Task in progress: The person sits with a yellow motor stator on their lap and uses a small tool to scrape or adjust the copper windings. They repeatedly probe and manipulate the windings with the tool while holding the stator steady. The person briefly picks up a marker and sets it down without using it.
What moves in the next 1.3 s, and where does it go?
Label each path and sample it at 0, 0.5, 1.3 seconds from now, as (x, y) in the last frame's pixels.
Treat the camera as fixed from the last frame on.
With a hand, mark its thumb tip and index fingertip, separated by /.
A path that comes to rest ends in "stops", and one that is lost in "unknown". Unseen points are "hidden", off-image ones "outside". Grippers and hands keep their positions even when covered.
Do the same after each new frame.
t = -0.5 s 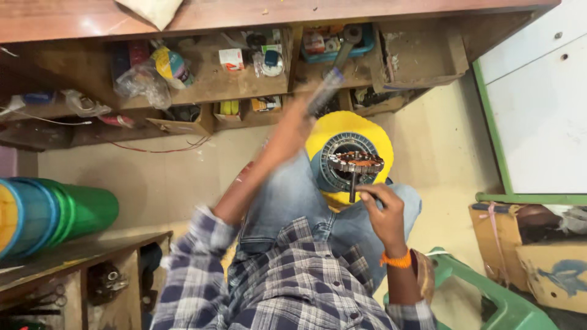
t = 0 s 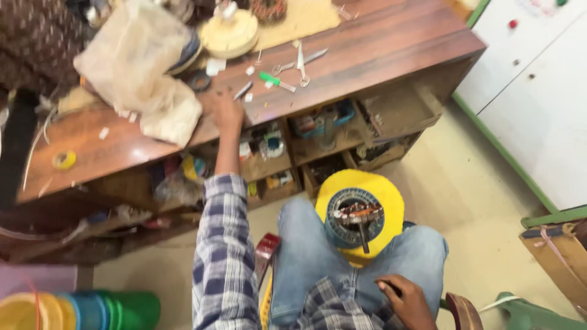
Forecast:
left hand: (239, 91)/(229, 75) (313, 165)/(322, 152) unknown
right hand: (380, 284)/(379, 278) (376, 252)/(372, 247) (348, 262)/(346, 257)

